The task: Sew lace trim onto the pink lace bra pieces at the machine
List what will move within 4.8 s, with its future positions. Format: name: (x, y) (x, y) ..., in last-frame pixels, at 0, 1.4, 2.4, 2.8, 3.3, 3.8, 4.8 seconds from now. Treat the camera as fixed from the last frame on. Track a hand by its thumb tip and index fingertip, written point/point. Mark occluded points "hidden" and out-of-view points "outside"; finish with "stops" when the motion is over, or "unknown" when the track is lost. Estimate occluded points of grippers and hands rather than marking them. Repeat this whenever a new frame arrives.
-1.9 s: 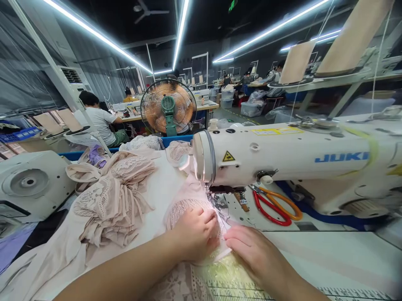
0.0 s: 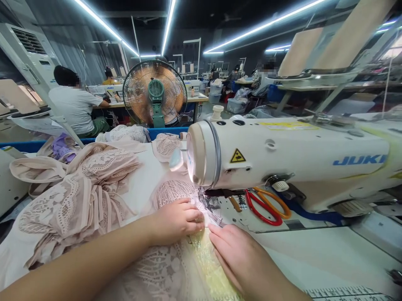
pink lace bra piece: (176, 230) (172, 218) (181, 230) stops
left hand: (196, 228)/(205, 228) (187, 219)/(184, 223) (190, 228)/(193, 220) (195, 226)/(196, 221) (194, 229)/(194, 232) (205, 238)/(199, 225) (205, 232)/(204, 221)
right hand: (219, 247)/(207, 239) (221, 245)/(213, 225) (221, 249)/(207, 230) (220, 240)/(207, 223) (220, 245)/(207, 226) (224, 250)/(213, 227) (224, 255)/(209, 229)

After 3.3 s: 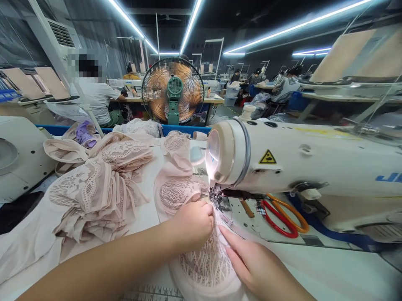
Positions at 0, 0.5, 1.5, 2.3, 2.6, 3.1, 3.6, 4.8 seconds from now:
pink lace bra piece: (192, 226) (191, 227) (191, 224) (189, 221) (190, 220) (190, 219) (191, 218) (193, 214)
left hand: (203, 226)/(203, 228) (215, 236)/(209, 223) (216, 230)/(215, 220) (217, 230)/(212, 218) (216, 227)/(211, 218) (216, 224)/(213, 217) (205, 214)/(207, 207) (192, 259)/(197, 207)
right hand: (229, 245)/(216, 225) (233, 250)/(222, 227) (232, 255)/(218, 228) (234, 249)/(219, 222) (234, 243)/(217, 220) (234, 243)/(218, 215) (227, 239)/(215, 217) (225, 236)/(217, 224)

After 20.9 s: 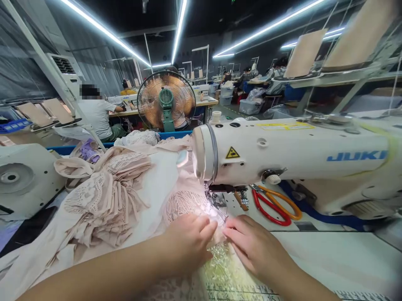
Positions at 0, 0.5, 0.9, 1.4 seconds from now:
left hand: (206, 249)/(212, 230) (208, 254)/(219, 244) (203, 228)/(210, 229) (201, 213)/(208, 215)
right hand: (235, 237)/(226, 242) (235, 260)/(219, 251) (229, 249)/(213, 237) (228, 244)/(216, 232)

